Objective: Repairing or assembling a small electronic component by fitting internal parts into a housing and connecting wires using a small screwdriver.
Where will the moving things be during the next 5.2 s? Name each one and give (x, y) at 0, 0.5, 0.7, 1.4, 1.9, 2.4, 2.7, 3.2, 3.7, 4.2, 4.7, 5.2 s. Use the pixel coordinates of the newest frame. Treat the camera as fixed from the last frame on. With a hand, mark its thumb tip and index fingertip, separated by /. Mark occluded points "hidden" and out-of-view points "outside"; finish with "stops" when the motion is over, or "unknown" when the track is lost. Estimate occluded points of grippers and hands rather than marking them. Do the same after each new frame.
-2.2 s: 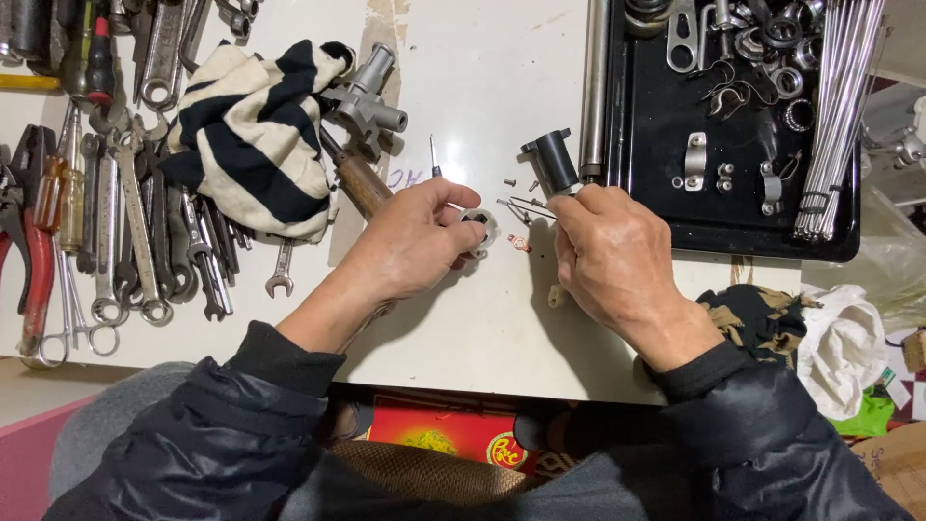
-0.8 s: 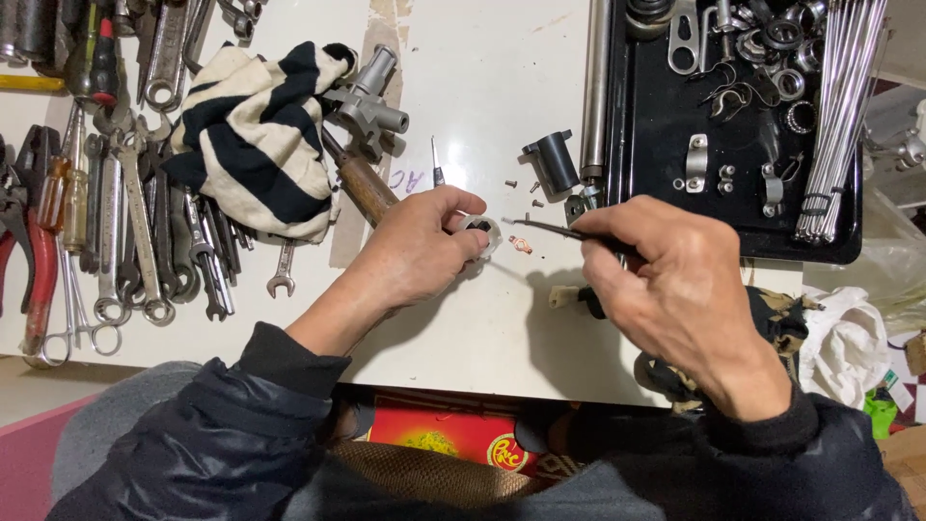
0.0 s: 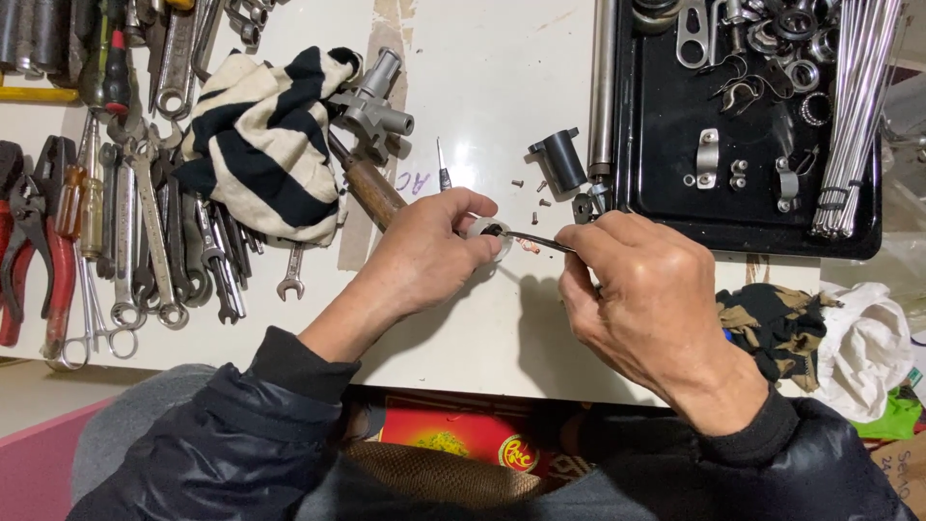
white round plastic switch housing: (489, 236) (490, 236) (489, 235) (491, 238) (494, 240) (495, 239) (496, 240) (497, 239) (491, 214) (488, 209) stops
metal tweezers: (553, 245) (550, 244) (549, 245) (549, 244) (547, 245) (534, 245) (535, 247) (546, 244) (596, 222) (596, 214) (561, 248) (551, 249)
left hand: (497, 241)/(495, 217) (498, 240)/(497, 218) (499, 240)/(497, 217) (502, 243)/(494, 220) (501, 247)/(493, 224) (503, 248)/(495, 224) (506, 247)/(504, 225) (502, 244)/(507, 222) (496, 216)/(499, 192) (492, 208)/(484, 188) stops
right hand: (580, 256)/(565, 245) (583, 254)/(567, 252) (582, 251)/(568, 253) (589, 253)/(577, 263) (590, 257)/(572, 258) (584, 268)/(574, 278) (587, 266)/(573, 270) (594, 258)/(575, 249) (625, 233)/(612, 218) (611, 233)/(599, 200) (569, 257)/(556, 240) (558, 260)/(548, 242)

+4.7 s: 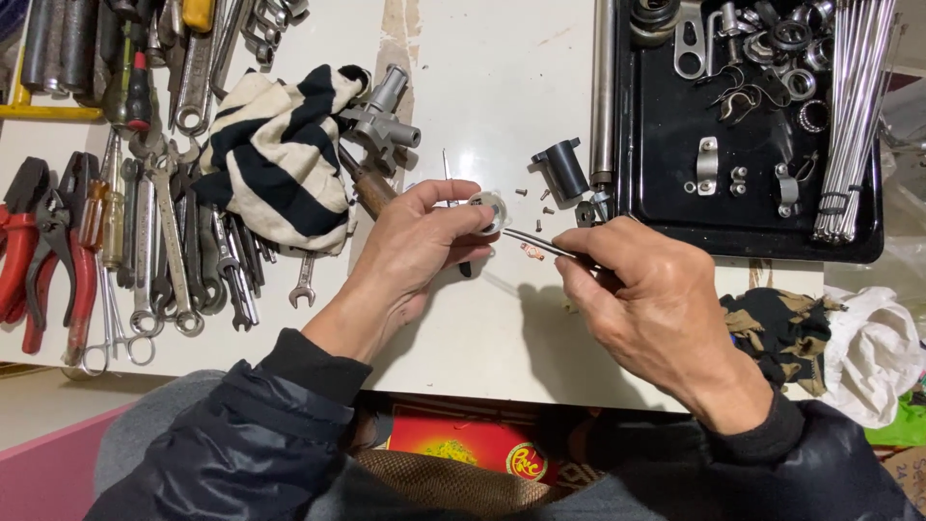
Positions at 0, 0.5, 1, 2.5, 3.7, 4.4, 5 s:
white round plastic switch housing: (488, 213) (490, 211) (494, 212) (495, 221) stops
metal tweezers: (561, 253) (552, 254) (549, 254) (537, 249) (538, 253) (540, 254) (587, 226)
left hand: (492, 212)/(479, 195) (492, 215)/(484, 194) (502, 218)/(488, 198) (506, 219)/(495, 208) (510, 224)/(500, 212) (511, 227)/(503, 213) (505, 221)/(505, 214)
right hand: (569, 261)/(556, 245) (558, 265)/(549, 247) (558, 264)/(544, 248) (568, 250)/(555, 247) (569, 254)/(553, 251) (571, 258)/(555, 255) (608, 236)/(600, 220)

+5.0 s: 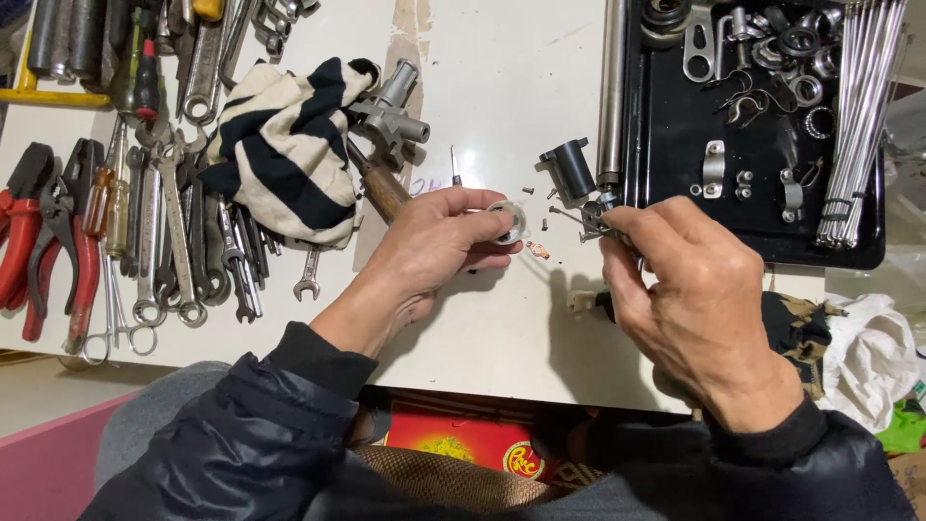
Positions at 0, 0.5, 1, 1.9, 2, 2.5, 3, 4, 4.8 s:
white round plastic switch housing: (506, 221) (496, 212) (474, 193) (478, 206) (478, 207) (480, 208) (482, 209) (498, 225) (502, 226)
metal tweezers: (593, 224) (609, 248) (618, 249) (601, 261) (599, 260) (592, 260) (542, 274) (538, 282) (538, 282)
left hand: (512, 218)/(511, 211) (500, 208)/(492, 197) (479, 188)/(475, 178) (480, 203)/(478, 189) (481, 204)/(479, 189) (482, 204)/(480, 189) (487, 207)/(481, 192) (505, 222)/(498, 204) (507, 224)/(505, 204)
right hand: (614, 235)/(607, 219) (636, 252)/(628, 239) (639, 265)/(633, 245) (622, 273)/(619, 274) (619, 267)/(616, 274) (616, 261)/(618, 274) (566, 266)/(564, 279) (543, 258)/(543, 248) (540, 259)/(539, 252)

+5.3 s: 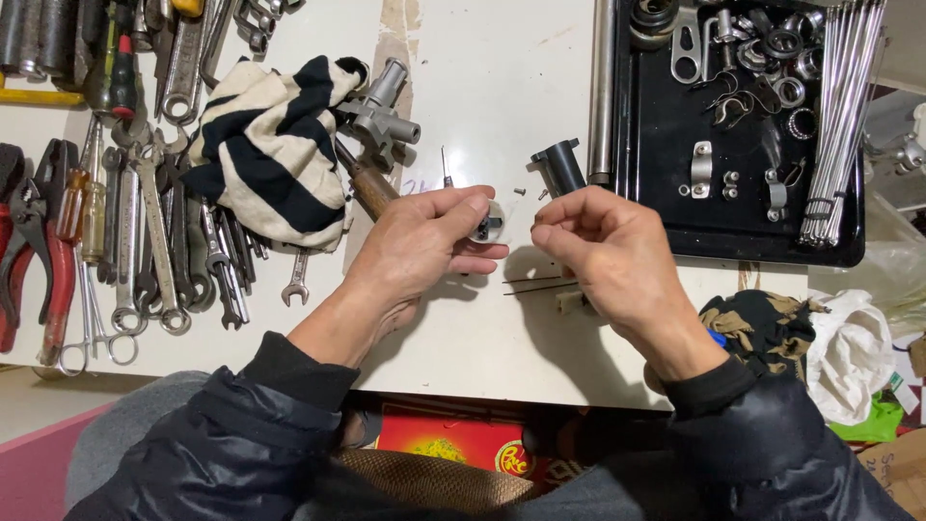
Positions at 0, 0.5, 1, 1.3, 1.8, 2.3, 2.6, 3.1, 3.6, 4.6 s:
small copper contact plate: (534, 226) (523, 228) (511, 235) (508, 232) (506, 230) (505, 230) (507, 229) (509, 230) (512, 231) hidden
left hand: (484, 200)/(491, 197) (488, 236)/(497, 195) (496, 245)/(505, 197) (503, 245)/(507, 192) (505, 246)/(508, 200) (506, 245)/(510, 206) (506, 242)/(509, 203) (506, 241)/(508, 206) (509, 241)/(509, 208) (512, 245)/(513, 215)
right hand: (536, 233)/(536, 218) (524, 231)/(525, 217) (517, 232)/(518, 227) (513, 235)/(516, 223) (504, 231)/(509, 214) (506, 228)/(511, 212) (508, 226)/(512, 210) (514, 228)/(515, 212) (512, 228)/(513, 212) (516, 232)/(518, 218)

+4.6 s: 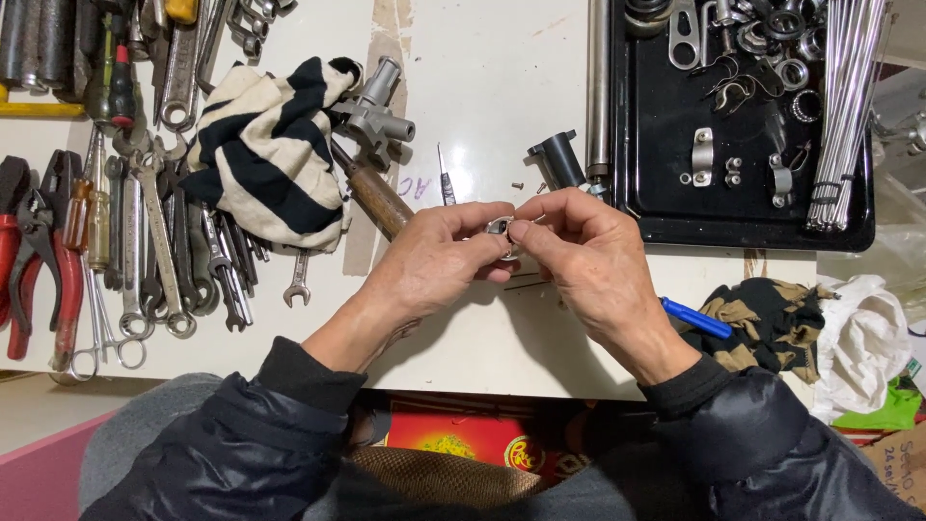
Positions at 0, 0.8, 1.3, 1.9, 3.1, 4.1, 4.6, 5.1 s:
white round plastic switch housing: (501, 232) (501, 236) (500, 240) (505, 242) (504, 245) (508, 249) (512, 250) (517, 249)
left hand: (510, 242)/(512, 212) (499, 252)/(516, 212) (486, 253)/(508, 214) (495, 256)/(516, 217) (490, 258)/(517, 216) (499, 259)/(520, 222) (503, 262)/(520, 225) (512, 226)/(525, 223)
right hand: (515, 228)/(517, 215) (512, 239)/(512, 219) (513, 245)/(522, 222) (516, 246)/(518, 227) (519, 251)/(529, 238) (520, 256)/(525, 244) (529, 261)/(526, 246) (537, 240)/(524, 239)

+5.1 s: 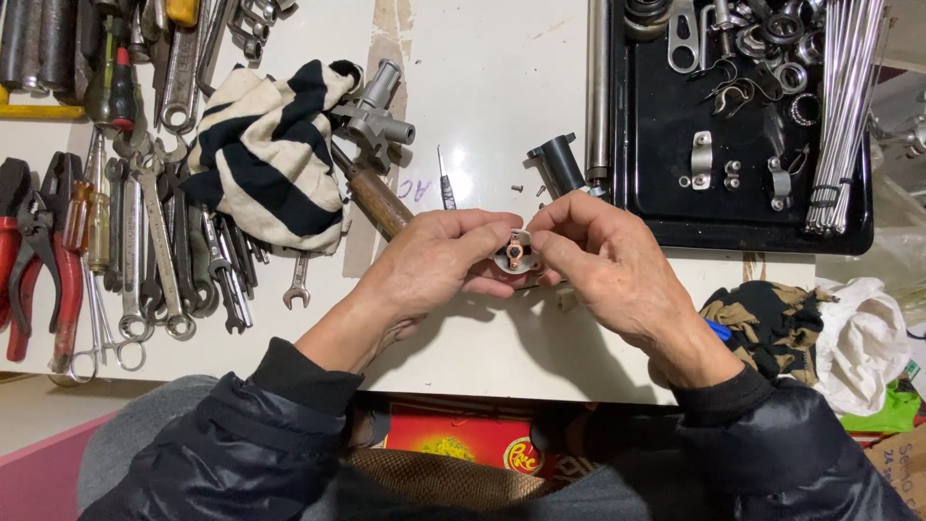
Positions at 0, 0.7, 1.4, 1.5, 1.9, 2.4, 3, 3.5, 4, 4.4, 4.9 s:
white round plastic switch housing: (517, 252) (498, 237) (485, 221) (485, 220) (484, 220) (477, 208) (456, 185) (471, 201) (476, 207) (481, 211) (492, 217)
small copper contact plate: (515, 252) (496, 238) hidden hidden hidden hidden hidden hidden hidden hidden (492, 218)
wire harness with black contact disc and white connector: hidden (606, 293) (606, 293) (606, 293) (606, 293) (606, 293) (606, 293) (604, 294) (602, 297) (595, 286) (585, 299)
left hand: (512, 229)/(525, 225) (487, 214)/(506, 209) (491, 216)/(494, 197) (493, 215)/(495, 195) (491, 215)/(495, 195) (485, 200)/(485, 183) (466, 176)/(468, 157) (482, 190)/(483, 174) (486, 196)/(491, 181) (492, 201)/(496, 186) (487, 185)/(504, 186)
right hand: (536, 243)/(523, 241) (579, 214)/(559, 206) (619, 211)/(599, 203) (616, 221)/(594, 211) (607, 233)/(591, 226) (597, 234)/(588, 234) (593, 232)/(603, 227) (611, 228)/(608, 222) (608, 223)/(612, 222) (597, 218)/(590, 217) (600, 237)/(591, 233)

